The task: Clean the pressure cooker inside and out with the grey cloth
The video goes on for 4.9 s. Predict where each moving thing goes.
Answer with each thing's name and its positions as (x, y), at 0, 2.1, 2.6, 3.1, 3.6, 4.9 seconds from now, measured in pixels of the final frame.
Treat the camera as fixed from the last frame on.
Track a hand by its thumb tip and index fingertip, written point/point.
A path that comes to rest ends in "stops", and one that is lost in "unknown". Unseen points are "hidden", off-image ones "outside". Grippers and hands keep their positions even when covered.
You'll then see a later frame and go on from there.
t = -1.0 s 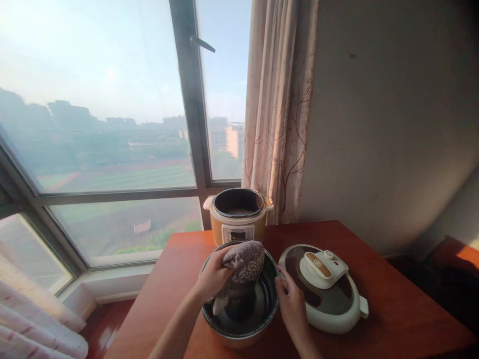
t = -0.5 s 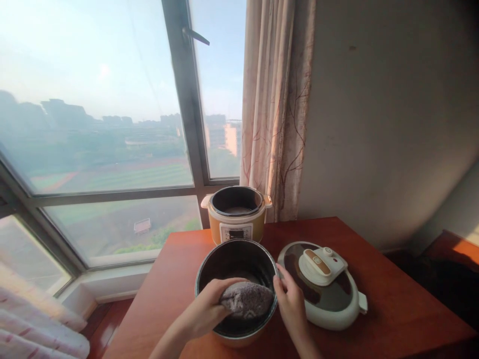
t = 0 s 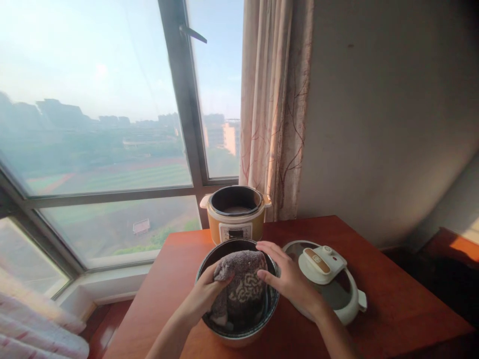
grey cloth: (241, 284) (239, 328) (240, 327) (242, 330) (251, 336) (254, 333)
black-lined metal inner pot: (238, 293) (239, 291) (238, 292) (239, 293) (240, 299) (246, 300)
left hand: (235, 273)/(238, 261) (206, 315)/(200, 290) (210, 302)/(201, 276) (210, 300)/(210, 267) (208, 291)/(216, 261) (212, 301)/(220, 270)
right hand: (260, 271)/(256, 249) (241, 342)/(249, 329) outside/(251, 330) outside/(254, 329) outside/(261, 332) (262, 340)/(266, 338)

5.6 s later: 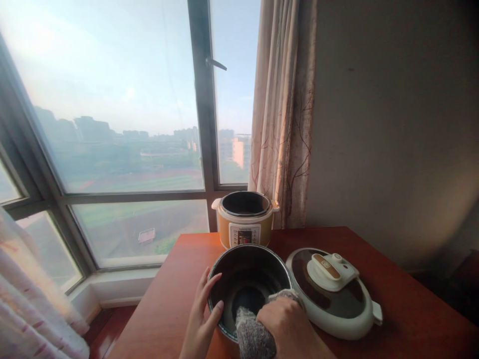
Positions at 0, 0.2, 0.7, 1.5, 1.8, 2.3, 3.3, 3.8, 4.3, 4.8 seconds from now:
black-lined metal inner pot: (250, 294) (250, 293) (256, 295) (253, 296) (254, 293) (253, 292) (254, 291) (255, 286) (257, 287) (255, 293)
left hand: (220, 299)/(221, 279) (227, 315)/(222, 292) (228, 309)/(235, 291) (217, 282)/(219, 264) (229, 307)/(225, 281) (228, 310)/(234, 320) (220, 288)/(232, 284) (234, 308)/(235, 295) (225, 305)/(234, 286) (222, 287)/(231, 274)
right hand: (257, 348)/(268, 336) (254, 333)/(265, 334) (258, 334)/(262, 338) (263, 335)/(267, 334) (262, 328)/(265, 331) (252, 329)/(262, 333) (253, 355)/(265, 328) (253, 344)/(264, 327) (248, 351)/(261, 330) outside/(268, 334)

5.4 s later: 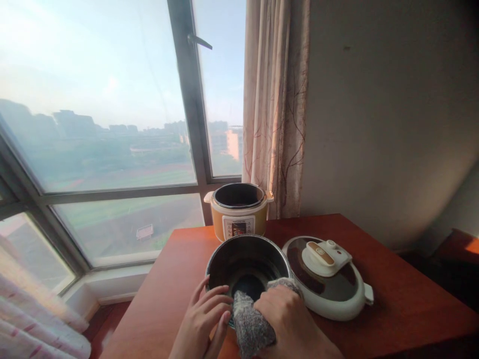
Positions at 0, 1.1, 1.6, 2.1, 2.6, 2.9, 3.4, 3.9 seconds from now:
grey cloth: (253, 319) (250, 318) (246, 315) (243, 316) (247, 327) (246, 327) (242, 319) (242, 317)
left hand: (225, 316)/(233, 316) (204, 278)/(217, 281) (223, 293)/(225, 279) (217, 293)/(224, 284) (211, 278)/(217, 275) (213, 272)/(220, 267) (212, 298)/(214, 286) (219, 304)/(222, 308)
right hand: (252, 347)/(260, 322) (244, 342)/(256, 319) (241, 338)/(252, 319) (236, 345)/(246, 324) outside/(256, 330) outside/(247, 319) (240, 345)/(249, 325) (238, 345)/(247, 324)

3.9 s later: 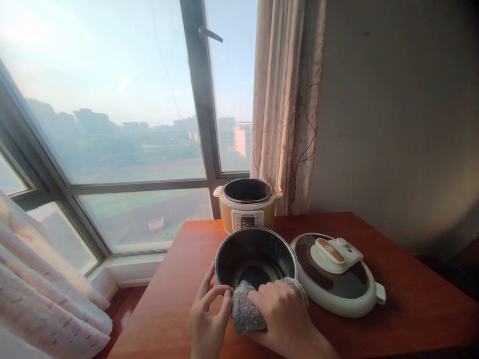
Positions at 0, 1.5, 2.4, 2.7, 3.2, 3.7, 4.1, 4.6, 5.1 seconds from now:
grey cloth: (250, 305) (261, 307) (263, 311) (263, 310) (262, 308) (260, 307) (263, 315) (259, 309) (257, 308)
left hand: (228, 291)/(231, 295) (225, 284)/(235, 275) (220, 278)/(225, 287) (217, 268)/(224, 275) (220, 285)/(236, 280) (236, 301)/(246, 303) (220, 286)/(227, 289) (213, 273)/(225, 275) (229, 305)/(239, 310)
right hand: (246, 329)/(255, 311) (256, 330)/(262, 304) (260, 343)/(263, 308) (261, 339)/(262, 304) (258, 332)/(266, 308) (255, 327)/(266, 312) (260, 347)/(269, 314) (253, 339)/(264, 312) (250, 333)/(262, 311)

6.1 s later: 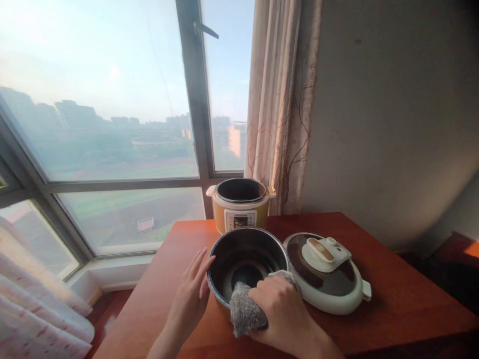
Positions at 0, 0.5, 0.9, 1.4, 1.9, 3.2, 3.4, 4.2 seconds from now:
grey cloth: (249, 306) (246, 306) (248, 308) (258, 307) (256, 300) (259, 310) (261, 311) (287, 308)
left hand: (206, 278)/(215, 259) (222, 318)/(232, 291) (216, 302)/(227, 293) (203, 270)/(215, 264) (204, 281)/(213, 258) (199, 273)/(212, 271) (198, 285)/(217, 267) (258, 349)/(285, 305)
right hand: (245, 329)/(255, 310) (241, 325)/(250, 309) (244, 334)/(253, 310) (256, 333)/(258, 301) (253, 322)/(256, 298) (259, 338)/(256, 301) (268, 340)/(259, 288) (301, 309)/(293, 297)

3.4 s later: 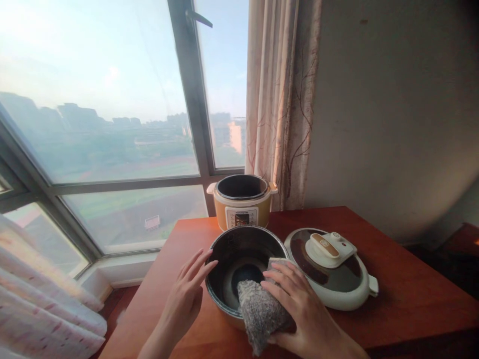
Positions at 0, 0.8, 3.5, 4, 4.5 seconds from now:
grey cloth: (263, 309) (291, 306) (262, 262) (267, 275) (272, 289)
left hand: (200, 283)/(219, 265) (261, 347)/(288, 303) (273, 262)/(274, 265) unknown
right hand: (272, 338)/(261, 286) (305, 307)/(296, 295) (289, 266)/(286, 253) (292, 261)/(289, 249) (289, 248)/(284, 240)

